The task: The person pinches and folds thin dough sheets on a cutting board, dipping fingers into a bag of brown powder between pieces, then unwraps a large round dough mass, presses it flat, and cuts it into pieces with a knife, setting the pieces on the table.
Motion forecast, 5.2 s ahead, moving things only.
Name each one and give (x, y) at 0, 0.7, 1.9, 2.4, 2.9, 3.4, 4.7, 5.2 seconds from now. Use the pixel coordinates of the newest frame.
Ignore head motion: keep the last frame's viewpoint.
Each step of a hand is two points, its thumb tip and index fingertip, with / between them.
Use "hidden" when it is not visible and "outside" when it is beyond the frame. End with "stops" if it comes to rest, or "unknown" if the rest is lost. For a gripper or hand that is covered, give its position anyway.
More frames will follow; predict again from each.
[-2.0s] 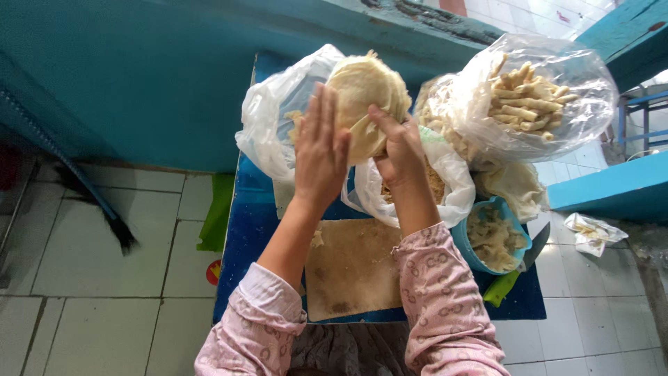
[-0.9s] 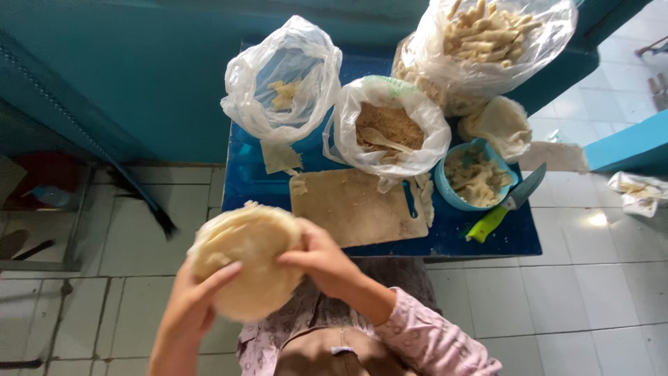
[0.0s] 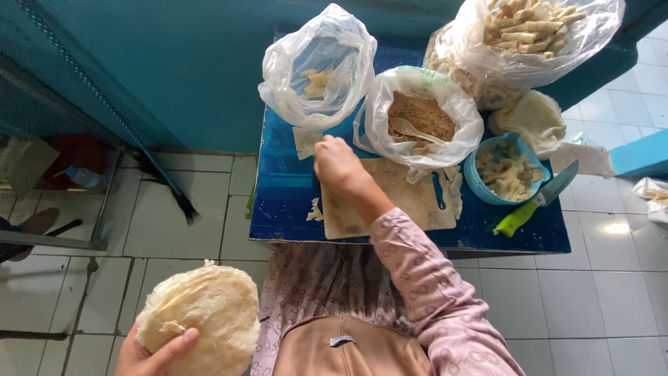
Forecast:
thick stack of round dough sheets: (200, 322) (195, 325) (182, 308) (188, 313) (283, 229) (282, 200) (289, 190) (280, 178)
thinner stack of pale dough sheets: (530, 122) (530, 122) (530, 122) (530, 122) (530, 122) (530, 122) (523, 138) (631, 123)
left hand: (190, 333)/(181, 297) (183, 336)/(176, 300) (186, 314)/(181, 282) (191, 309)/(187, 277) (255, 223)/(259, 194) (268, 184)/(252, 151) (280, 187)/(261, 162) (278, 135)/(259, 110)
right hand: (318, 155)/(318, 157) (314, 235)/(309, 215) (319, 143)/(318, 137) (408, 166)/(409, 158) (452, 194)/(456, 187) (448, 213)/(449, 198) (536, 132)/(535, 126) (659, 120)/(665, 91)

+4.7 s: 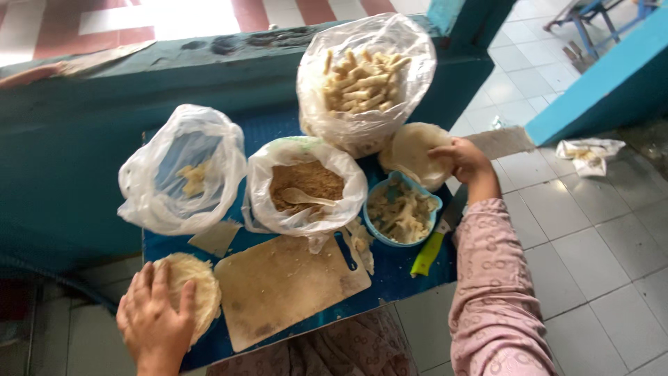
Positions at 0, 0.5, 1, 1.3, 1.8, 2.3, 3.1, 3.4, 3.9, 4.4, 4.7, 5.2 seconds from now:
thick stack of round dough sheets: (186, 292) (158, 293) (158, 293) (158, 293) (158, 293) (158, 293) (158, 293) (170, 276) (172, 275) (157, 251) (218, 256) (259, 271)
thinner stack of pale dough sheets: (420, 155) (497, 120) (213, 110) (213, 146) hidden hidden hidden hidden hidden hidden hidden hidden
white plastic bag for dough sheets: (184, 170) (184, 170) (192, 168) (189, 141) (198, 160) (206, 157) (190, 130) stops
left hand: (191, 283)/(163, 263) (163, 237)/(138, 216) (162, 157)/(154, 164) (163, 147)/(166, 150) (271, 192)/(265, 166) (219, 194)/(243, 164) (124, 250)/(118, 227) (127, 322)/(121, 310) (163, 303)/(159, 294) (150, 285)/(145, 259) (187, 271)/(214, 244) (238, 294)/(219, 261)
right hand: (424, 149)/(424, 142) (511, 115)/(507, 89) (212, 114)/(222, 95) (196, 182)/(186, 168) (235, 141)/(227, 120) (205, 119)/(219, 105) (213, 291)/(206, 285) (175, 313)/(176, 304) (187, 325)/(169, 293) (186, 255)/(176, 238) (242, 237)/(234, 220) (288, 250)/(279, 237)

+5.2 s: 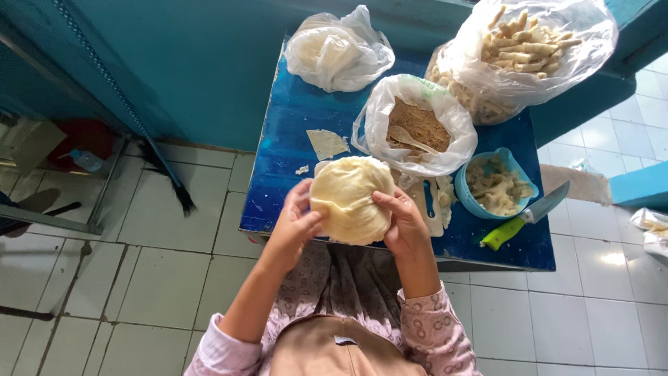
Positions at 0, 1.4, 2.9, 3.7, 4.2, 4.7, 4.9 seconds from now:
thick stack of round dough sheets: (352, 200) (346, 221) (350, 203) (346, 200) (349, 201) stops
left hand: (324, 212)/(313, 179) (296, 187)/(337, 191) (330, 190)/(326, 187) (326, 184)/(325, 177) (321, 193)/(312, 179) (356, 200)/(357, 175) (359, 207)/(358, 176)
right hand: (377, 194)/(369, 180) (372, 211)/(357, 194) (370, 192)/(371, 175) (358, 224)/(358, 217) (369, 231)/(363, 223) (375, 207)/(380, 206) (383, 215)/(388, 215)

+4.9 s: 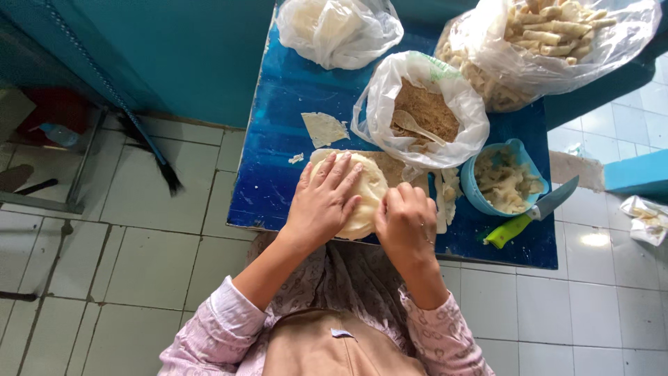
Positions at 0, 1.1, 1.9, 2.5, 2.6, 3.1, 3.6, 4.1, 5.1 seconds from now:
knife with green handle: (533, 213) (533, 213) (533, 213) (538, 207) (533, 209) (532, 208) (581, 241) (372, 189) (360, 193)
left hand: (357, 197)/(357, 164) (326, 176)/(320, 153) (343, 160)/(339, 139) (376, 183)/(365, 146) (378, 186)/(366, 148) (379, 185)/(366, 147) (317, 155)/(318, 135) (330, 180)/(325, 149) (385, 86)/(372, 49)
right hand: (382, 206)/(388, 206) (354, 172)/(368, 158) (366, 162)/(387, 143) (507, 206)/(518, 201) (524, 217)/(530, 208) (496, 213)/(526, 210) (545, 248)/(589, 241) (367, 233)/(377, 191) (362, 243)/(367, 194)

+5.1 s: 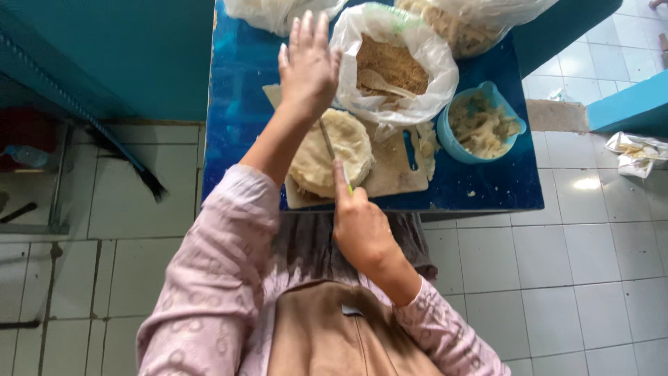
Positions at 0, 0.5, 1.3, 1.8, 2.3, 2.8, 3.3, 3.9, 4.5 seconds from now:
knife with green handle: (333, 157) (334, 163) (335, 186) (325, 190) (321, 166) (324, 137) (332, 149) (344, 177) (340, 186)
left hand: (343, 43)/(324, 4) (349, 67)/(325, 40) (347, 88)/(326, 57) (335, 88)/(315, 58) (304, 135)/(288, 96) (325, 152)/(310, 119) (325, 157)/(310, 123) (325, 161)/(314, 129) (333, 186)/(319, 153)
right hand: (346, 209)/(343, 158) (347, 226)/(343, 172) (346, 249)/(344, 193) (334, 250)/(334, 198) (339, 221)/(326, 171) (338, 179)/(330, 138) (349, 200)/(342, 155) (359, 234)/(356, 187) (351, 247)/(349, 201)

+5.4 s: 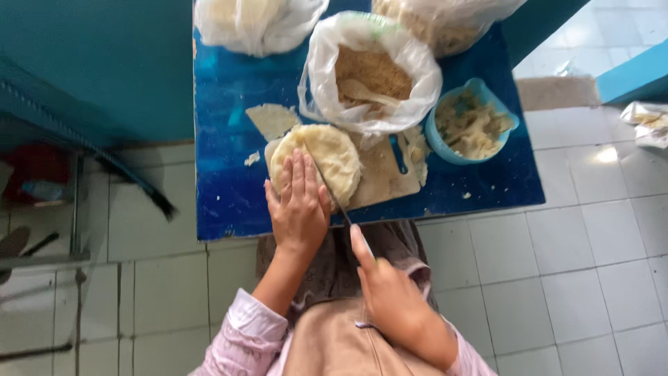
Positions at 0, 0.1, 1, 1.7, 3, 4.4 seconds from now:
knife with green handle: (345, 217) (355, 239) (322, 163) (318, 157) (380, 250) (328, 182)
left hand: (321, 187)/(306, 156) (321, 185)/(306, 154) (306, 155)/(294, 127) (313, 155)/(299, 129) (315, 151)/(298, 120) (299, 135)/(290, 126)
right hand: (361, 276)/(359, 229) (370, 298)/(365, 244) (340, 213)/(335, 171) (340, 209)/(330, 168) (401, 308)/(391, 259) (340, 226)/(338, 180)

